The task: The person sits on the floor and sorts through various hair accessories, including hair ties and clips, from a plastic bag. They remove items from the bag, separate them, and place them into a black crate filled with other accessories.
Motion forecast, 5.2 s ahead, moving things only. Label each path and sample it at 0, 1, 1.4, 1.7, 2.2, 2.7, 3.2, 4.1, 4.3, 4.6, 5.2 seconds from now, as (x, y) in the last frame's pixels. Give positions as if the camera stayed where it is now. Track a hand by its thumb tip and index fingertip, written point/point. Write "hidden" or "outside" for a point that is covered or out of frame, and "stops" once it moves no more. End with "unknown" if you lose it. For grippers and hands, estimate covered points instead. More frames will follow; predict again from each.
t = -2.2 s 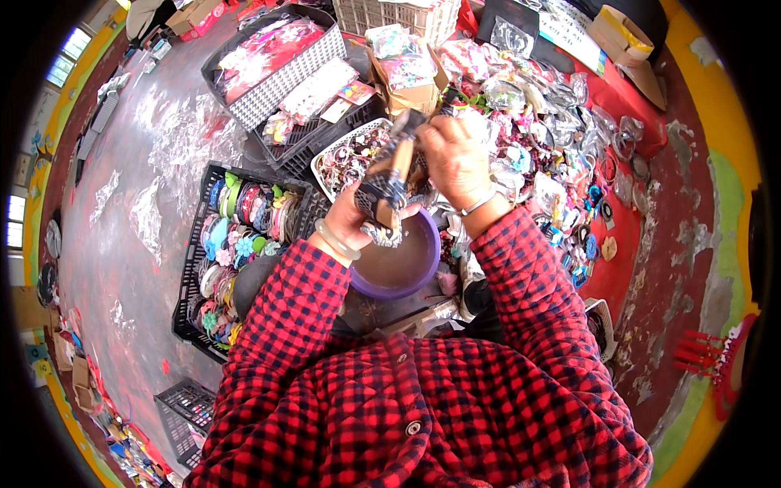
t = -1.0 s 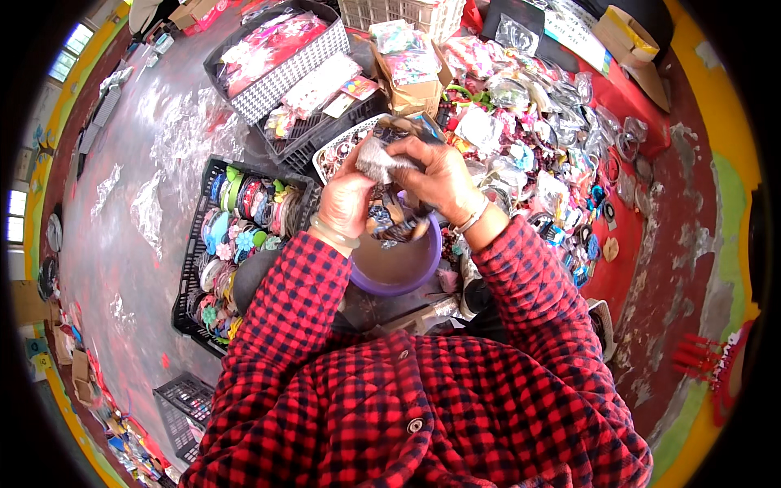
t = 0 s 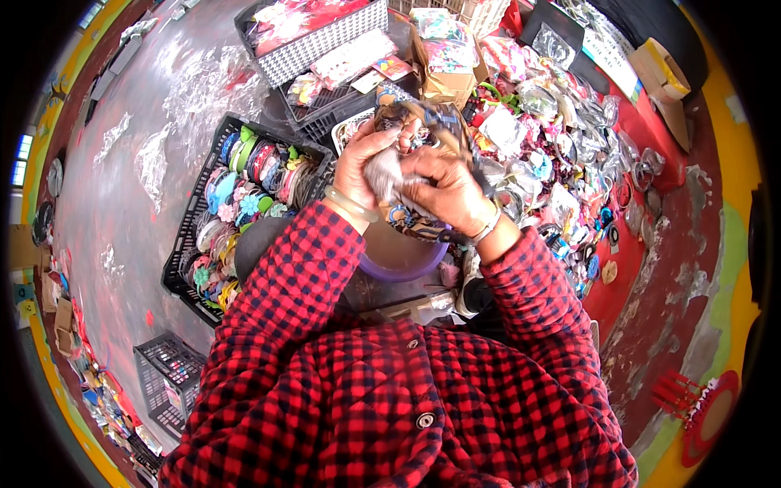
bunch of navy and tan patterned headbands: (421, 152) (418, 151) (407, 148) (410, 139) (413, 141) (416, 146) (394, 126) (423, 147) (436, 124) (428, 154) (402, 125)
gray wiping cloth: (388, 174) (377, 206) (398, 272) (381, 190) (395, 227) (477, 213) (519, 161) (453, 214) (455, 185) (442, 170) (464, 164)
left hand: (387, 123)/(401, 115) (387, 127)/(390, 110) (383, 123)/(386, 104) (392, 128)/(403, 112) (383, 122)/(389, 106) (405, 131)/(415, 120) (386, 135)/(381, 93) (418, 163)/(414, 100) (425, 151)/(419, 131) (419, 141)/(436, 137) (395, 120)/(414, 115)
right hand: (401, 188)/(396, 174) (405, 216)/(384, 199) (421, 267)/(402, 257) (418, 197)/(390, 179) (411, 233)/(399, 222) (513, 213)/(479, 207) (585, 133)/(562, 122) (437, 160)/(428, 151) (456, 130)/(450, 137) (431, 139)/(447, 152) (507, 108)/(488, 116)

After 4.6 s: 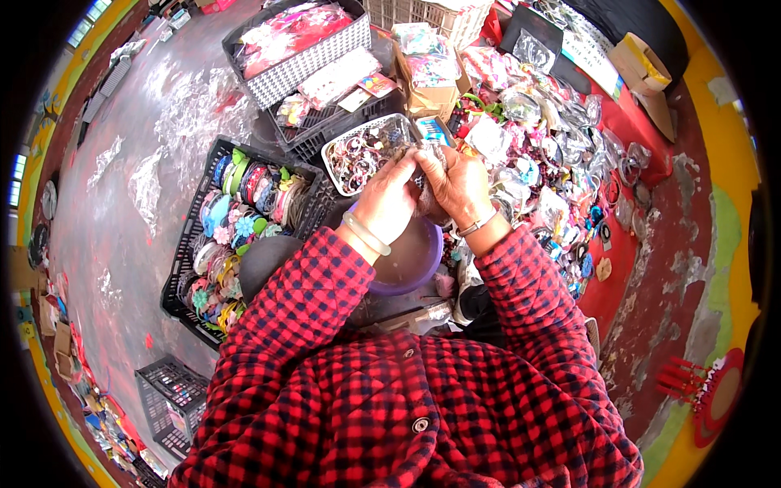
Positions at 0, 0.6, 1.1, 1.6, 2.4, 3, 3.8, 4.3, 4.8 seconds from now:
bunch of navy and tan patterned headbands: (417, 168) (391, 142) (387, 131) (381, 124) (383, 127) (408, 139) (395, 139) (412, 204) (425, 214)
gray wiping cloth: (432, 183) (453, 176) (442, 140) (408, 169) (428, 168) (427, 198) (424, 173) (409, 152) (447, 202)
left hand: (408, 157)/(424, 152) (385, 137)/(403, 132) (412, 166)/(413, 147) (407, 167)/(403, 148) (400, 167)/(397, 149) (417, 182)/(418, 165) (410, 173)/(415, 161) (423, 202)/(436, 181) (426, 238)/(427, 231)
right hand: (420, 154)/(436, 166) (492, 119)/(473, 127) (459, 142)/(457, 114) (425, 178)/(411, 167) (451, 167)/(434, 158) (440, 171)/(421, 164) (443, 160)/(436, 154) (422, 166)/(408, 149) (430, 165)/(435, 174)

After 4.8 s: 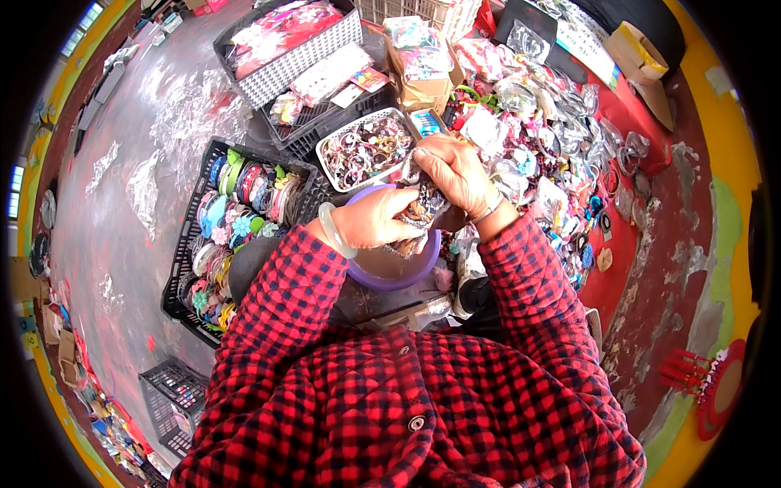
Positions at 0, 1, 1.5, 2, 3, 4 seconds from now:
bunch of navy and tan patterned headbands: (417, 207) (405, 134) (396, 137) (410, 160) (403, 184) (410, 197)
gray wiping cloth: (439, 195) (448, 159) (432, 149) (437, 157) (432, 143) (415, 170)
left hand: (419, 232)/(420, 224) (402, 187)/(409, 171) (397, 182)/(401, 167) (410, 205)/(412, 190) (417, 192)/(427, 178) (419, 194)/(431, 172)
right hand: (420, 158)/(426, 167) (473, 116)/(443, 106) (449, 144)/(439, 106) (428, 159)/(429, 129) (446, 132)/(440, 112) (411, 158)/(412, 139)

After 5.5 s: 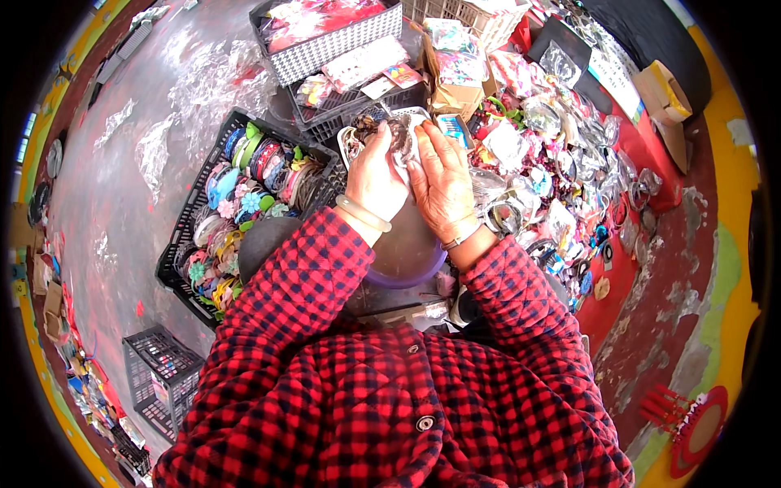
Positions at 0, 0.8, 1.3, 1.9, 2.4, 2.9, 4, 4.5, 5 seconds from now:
bunch of navy and tan patterned headbands: (390, 137) (392, 128) (393, 133) (388, 132) (405, 139) (378, 130) (404, 127) (360, 178) (220, 264)
gray wiping cloth: (412, 144) (442, 160) (450, 175) (419, 155) (439, 179) (418, 144) (408, 194) (397, 262) (345, 285)
left hand: (380, 125)/(407, 118) (414, 165)/(421, 130) (412, 169)/(420, 133) (408, 158)/(420, 141) (396, 134)/(405, 109) (391, 128)/(402, 117) (413, 131)/(432, 116) (348, 145)/(395, 130) (169, 237)/(193, 217)
right hand: (413, 165)/(421, 129) (429, 158)/(445, 137) (433, 164)/(442, 149) (416, 161)/(418, 132) (446, 152)/(442, 145) (412, 155)/(428, 125) (424, 194)/(426, 172) (421, 246)/(417, 224) (385, 248)/(372, 232)

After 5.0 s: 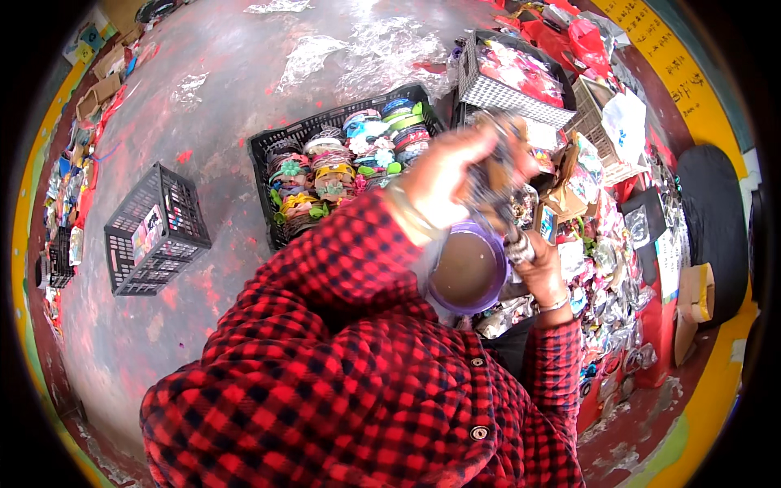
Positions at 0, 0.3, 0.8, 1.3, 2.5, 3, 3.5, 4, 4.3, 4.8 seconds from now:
bunch of navy and tan patterned headbands: (500, 171) (305, 108) (318, 166) (362, 170) (425, 150) (419, 149) (456, 131) (461, 137) stops
gray wiping cloth: (521, 250) (541, 247) (476, 179) (439, 116) stops
left hand: (486, 124)/(514, 135) (301, 94)/(316, 83) (319, 162)/(326, 156) (371, 168)/(377, 169) (368, 185)/(376, 176) (372, 200)/(377, 188) (373, 196)/(378, 190) (368, 190)/(377, 174) (393, 167)/(397, 161) (409, 168)/(406, 154)
right hand: (509, 257)/(511, 241) (551, 231)/(538, 224) (502, 188)/(499, 184) (414, 166)/(419, 145) (441, 160)/(443, 149) (432, 163)/(433, 154) (468, 144)/(469, 143) (472, 152)/(474, 150) (474, 153)/(479, 148) (475, 156)/(480, 149)

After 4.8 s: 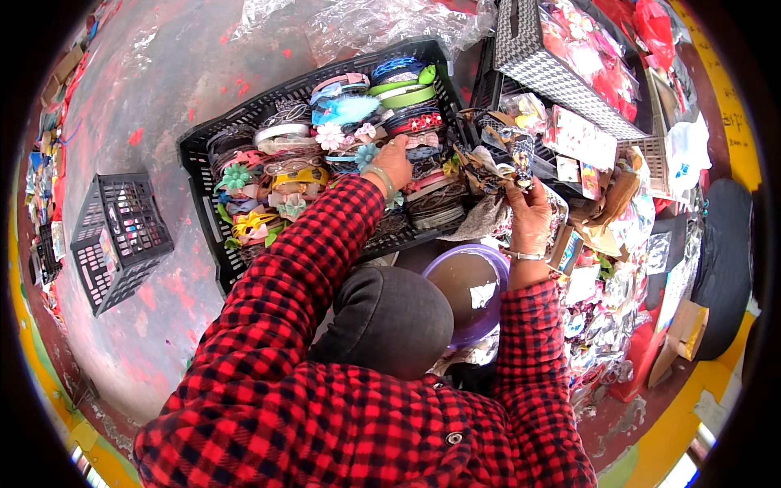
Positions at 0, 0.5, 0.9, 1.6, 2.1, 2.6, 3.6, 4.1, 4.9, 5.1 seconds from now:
bunch of navy and tan patterned headbands: (498, 149) (495, 149) (486, 159) (467, 166) (469, 169) (453, 173) (419, 178) (385, 165) stops
left hand: (406, 162)/(404, 139) (405, 175)/(409, 155) (367, 157)/(371, 146) (355, 173)/(364, 141) (355, 159)/(364, 131) (354, 185)/(351, 171) (355, 175)/(352, 174) (356, 178)/(352, 174) (353, 192)/(354, 182) (352, 186)/(357, 175)
right hand: (507, 185)/(517, 171) (503, 182)/(513, 167) (497, 191)/(506, 175) (479, 198)/(488, 180) (479, 201)/(487, 183) (465, 206)/(472, 190) (443, 208)/(449, 184) (420, 191)/(423, 169) (417, 194)/(417, 169) (413, 191)/(414, 170)

